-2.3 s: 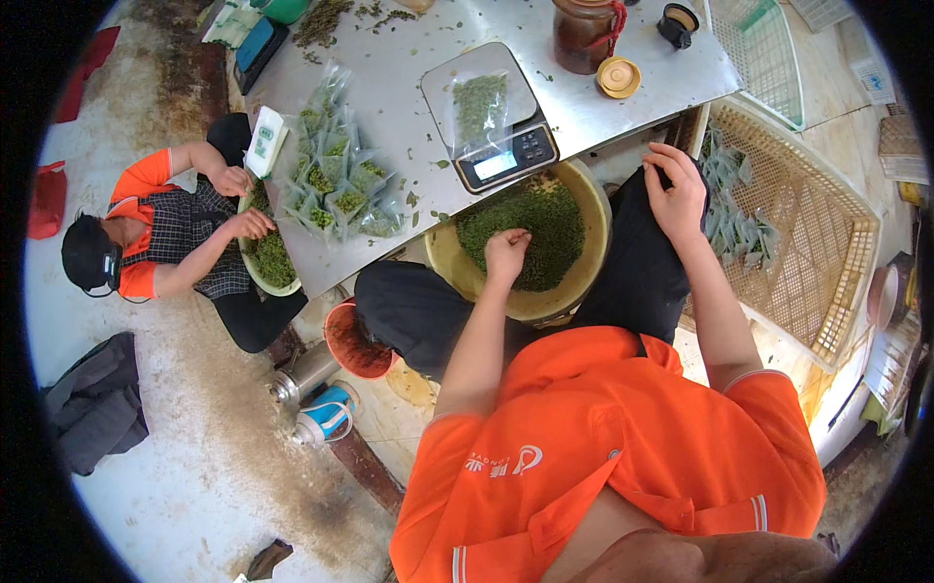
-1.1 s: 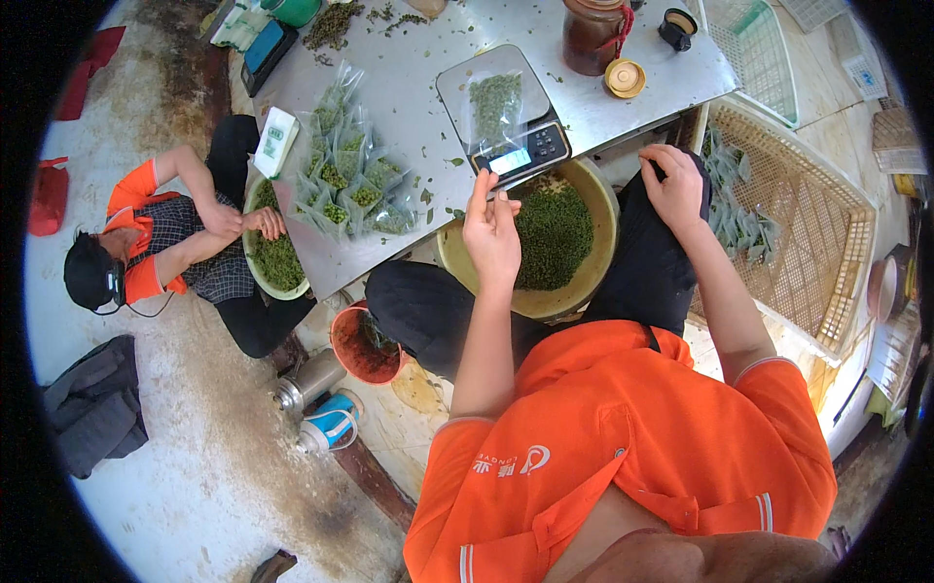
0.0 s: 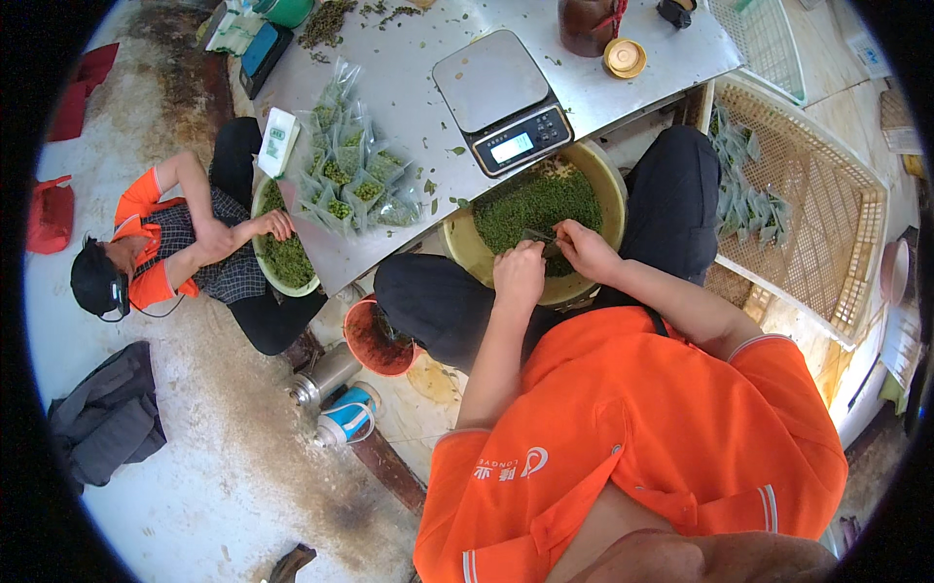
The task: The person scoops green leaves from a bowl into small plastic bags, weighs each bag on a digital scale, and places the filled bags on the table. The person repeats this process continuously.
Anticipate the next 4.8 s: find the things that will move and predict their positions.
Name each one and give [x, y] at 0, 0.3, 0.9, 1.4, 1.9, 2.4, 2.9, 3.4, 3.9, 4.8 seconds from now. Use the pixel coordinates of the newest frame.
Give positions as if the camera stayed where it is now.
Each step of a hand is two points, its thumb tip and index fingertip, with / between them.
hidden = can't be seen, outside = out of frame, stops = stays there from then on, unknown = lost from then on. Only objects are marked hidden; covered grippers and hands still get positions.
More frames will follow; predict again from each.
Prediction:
small clear bag of greens: [541, 245] [544, 249] [529, 250] [748, 113] hidden hidden hidden hidden hidden hidden
small clear bag of greens: hidden hidden hidden hidden hidden hidden [477, 87] [496, 95] stops
left hand: [534, 260]/[539, 247] [545, 272]/[548, 255] [502, 259]/[492, 243] [528, 266]/[521, 252] [461, 234]/[462, 228] [334, 77]/[337, 80] [447, 122]/[469, 95] [545, 260]/[543, 250] [556, 268]/[553, 256] [413, 176]/[411, 180]
right hand: [559, 245]/[558, 234] [553, 256]/[544, 238] [552, 254]/[550, 253] [759, 119]/[755, 117] [740, 126]/[750, 115] [669, 160]/[671, 158] [661, 156]/[664, 154] [591, 260]/[570, 261] outside [661, 249]/[659, 282]

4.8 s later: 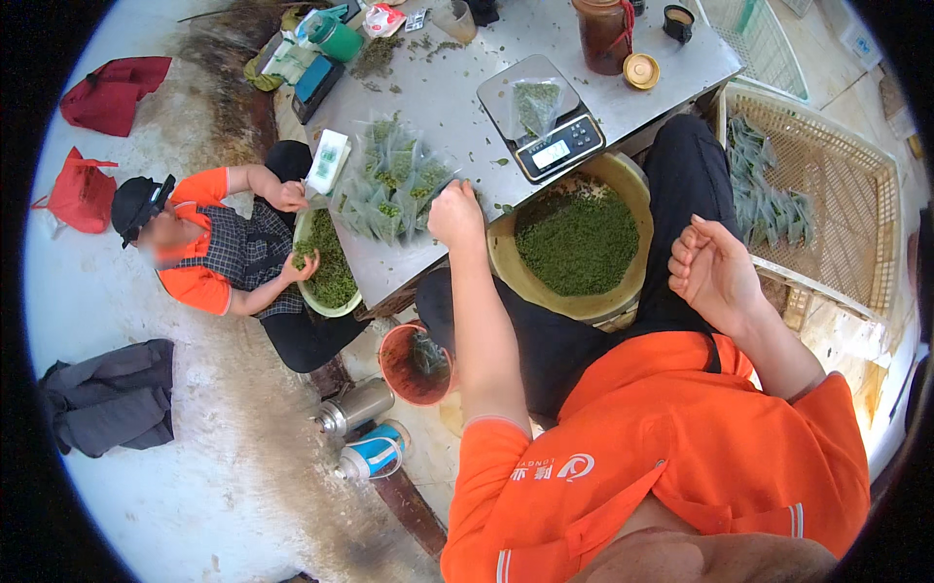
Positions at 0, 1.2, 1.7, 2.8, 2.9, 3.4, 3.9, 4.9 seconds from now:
left hand: [463, 187]/[460, 191] [437, 239]/[430, 237] [387, 254]/[384, 255] [396, 263]/[392, 258] [411, 264]/[405, 256] [527, 149]/[515, 138] [539, 219]/[530, 207] [524, 150]/[528, 130]
right hand: [696, 214]/[699, 245] [698, 186]/[699, 197] [679, 176]/[682, 186] [662, 183]/[667, 189] [667, 187]/[672, 192] [687, 206]/[694, 214] [591, 87]/[588, 72] [538, 147]/[528, 104]

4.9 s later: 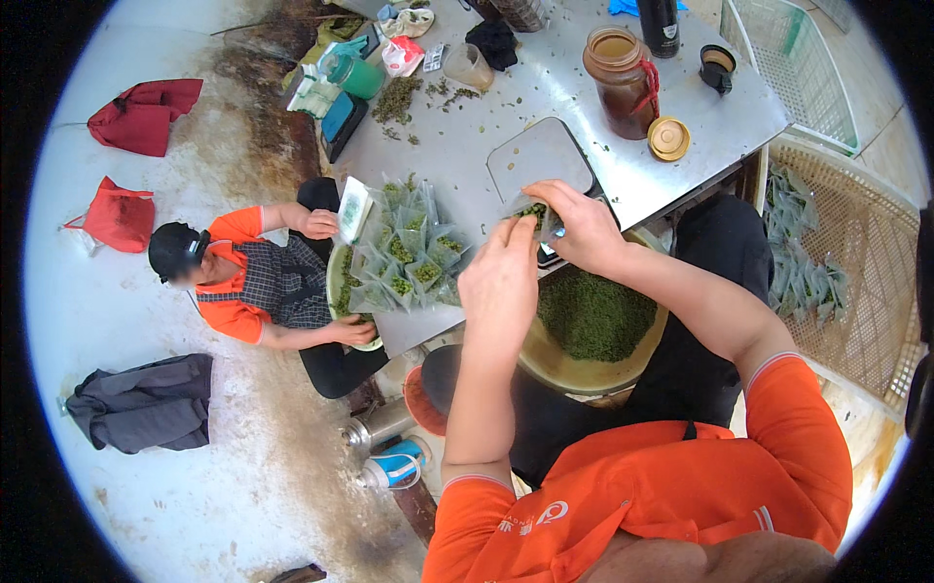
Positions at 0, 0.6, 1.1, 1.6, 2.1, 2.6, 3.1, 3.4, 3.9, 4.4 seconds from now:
small clear bag of greens: [534, 217] [535, 222] [527, 228] [535, 223] [634, 293] hidden hidden hidden hidden hidden
small clear bag of greens: hidden hidden hidden hidden [520, 179] [544, 180] stops
left hand: [520, 254]/[527, 227] [536, 265]/[539, 233] [545, 263]/[541, 235] [455, 255]/[444, 243] [520, 235]/[515, 205] [569, 340]/[564, 320] [602, 351]/[598, 331] [583, 336]/[575, 317] [596, 308]/[588, 291] [570, 336]/[568, 326]
right hand: [542, 236]/[531, 192] [553, 237]/[535, 208] [554, 240]/[543, 222] [557, 235]/[553, 230] [673, 298]/[672, 300] [851, 211]/[855, 217] [792, 189]/[797, 169] [613, 156]/[609, 140] [604, 149]/[603, 142] [599, 155]/[596, 149]

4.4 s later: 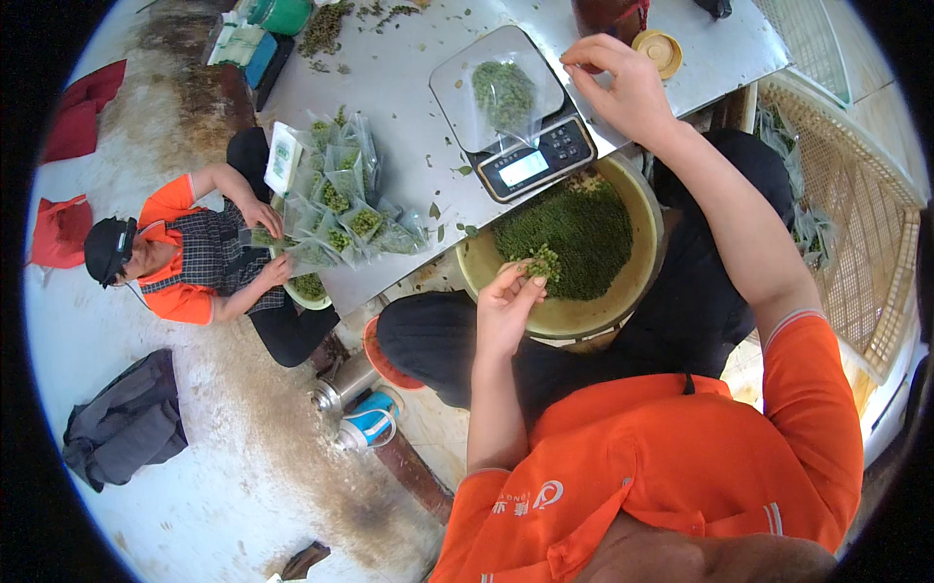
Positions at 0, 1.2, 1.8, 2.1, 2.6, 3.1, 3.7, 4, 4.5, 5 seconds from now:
green sprig cluster: [541, 264] [499, 185] [519, 205] [528, 214] [541, 228] [529, 229] [528, 255] [480, 231] [502, 146] [502, 146]
left hand: [540, 278]/[537, 266] [498, 197]/[487, 180] [524, 236]/[507, 214] [526, 250]/[507, 230] [537, 235]/[524, 218] [521, 240]/[519, 232] [530, 241]/[526, 236] [481, 231]/[481, 227] [489, 203]/[480, 188] [522, 204]/[502, 173]
right hand: [572, 68]/[568, 60] [581, 230]/[572, 224] [584, 234]/[576, 231] [583, 231]/[574, 229] [560, 234]/[558, 221] [547, 236]/[545, 226] [554, 242]/[555, 233] [561, 265]/[561, 256] [583, 258]/[581, 247] [565, 168]/[580, 153]

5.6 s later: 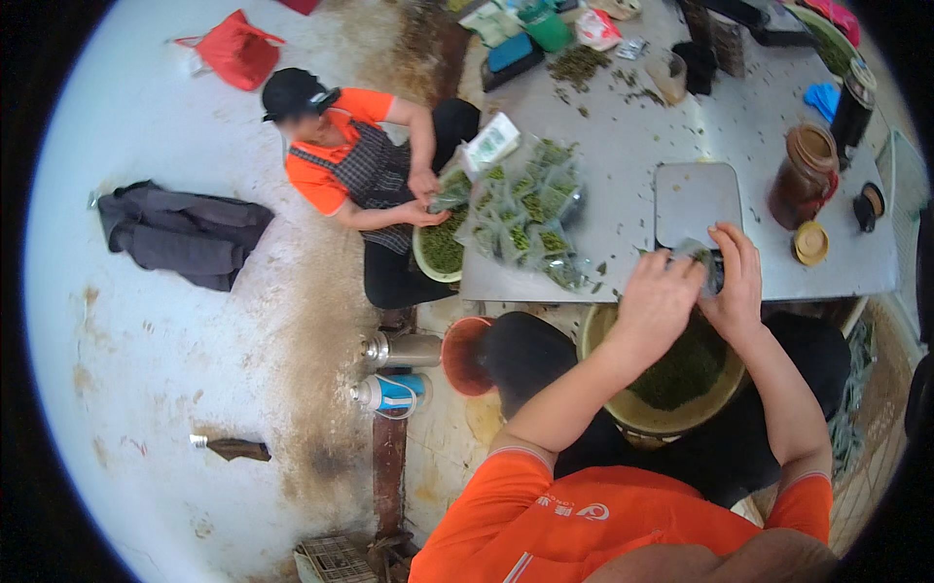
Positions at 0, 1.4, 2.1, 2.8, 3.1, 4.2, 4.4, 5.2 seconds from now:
small clear bag of greens: [695, 265] [713, 258] [908, 393] hidden hidden hidden hidden hidden
small clear bag of greens: hidden [557, 190] [697, 218] stops
left hand: [684, 288]/[699, 263] [543, 177]/[542, 172] [633, 326]/[636, 317] [666, 338]/[668, 328] [673, 350]/[666, 337] [660, 260]/[657, 251] [646, 295]/[644, 280] [657, 333]/[656, 322]

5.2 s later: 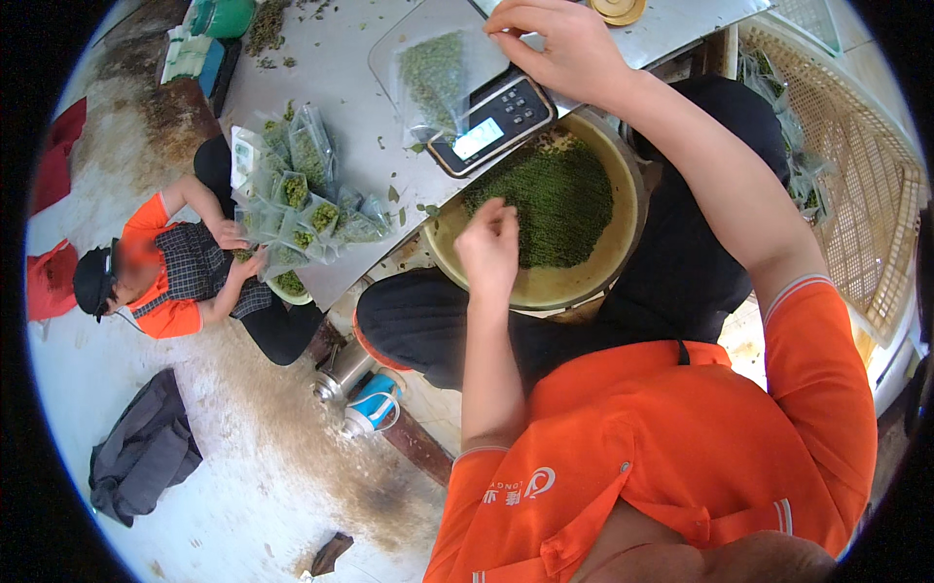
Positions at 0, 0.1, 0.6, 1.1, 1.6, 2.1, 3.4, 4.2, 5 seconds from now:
small clear bag of greens: [435, 80] [435, 80] [435, 80] [435, 80] [435, 80] [435, 80] [439, 107] [456, 97] [602, 158]
green sprig cluster: hidden hidden [535, 209] [509, 224] [453, 200] hidden hidden hidden hidden
left hand: [507, 211]/[498, 200] [531, 211]/[522, 201] [526, 212]/[529, 204] [493, 231]/[494, 218] [444, 216]/[447, 187] [453, 237]/[450, 208] [437, 176]/[429, 119] [335, 163]/[321, 154] [399, 135]/[408, 108]
right hand: [506, 39]/[502, 32] [503, 40]/[500, 33] [504, 41]/[501, 34] [506, 47]/[500, 40] [500, 47]/[493, 38] [504, 45]/[496, 37] [461, 122]/[426, 87] [476, 99]/[467, 95] [661, 180]/[666, 175]

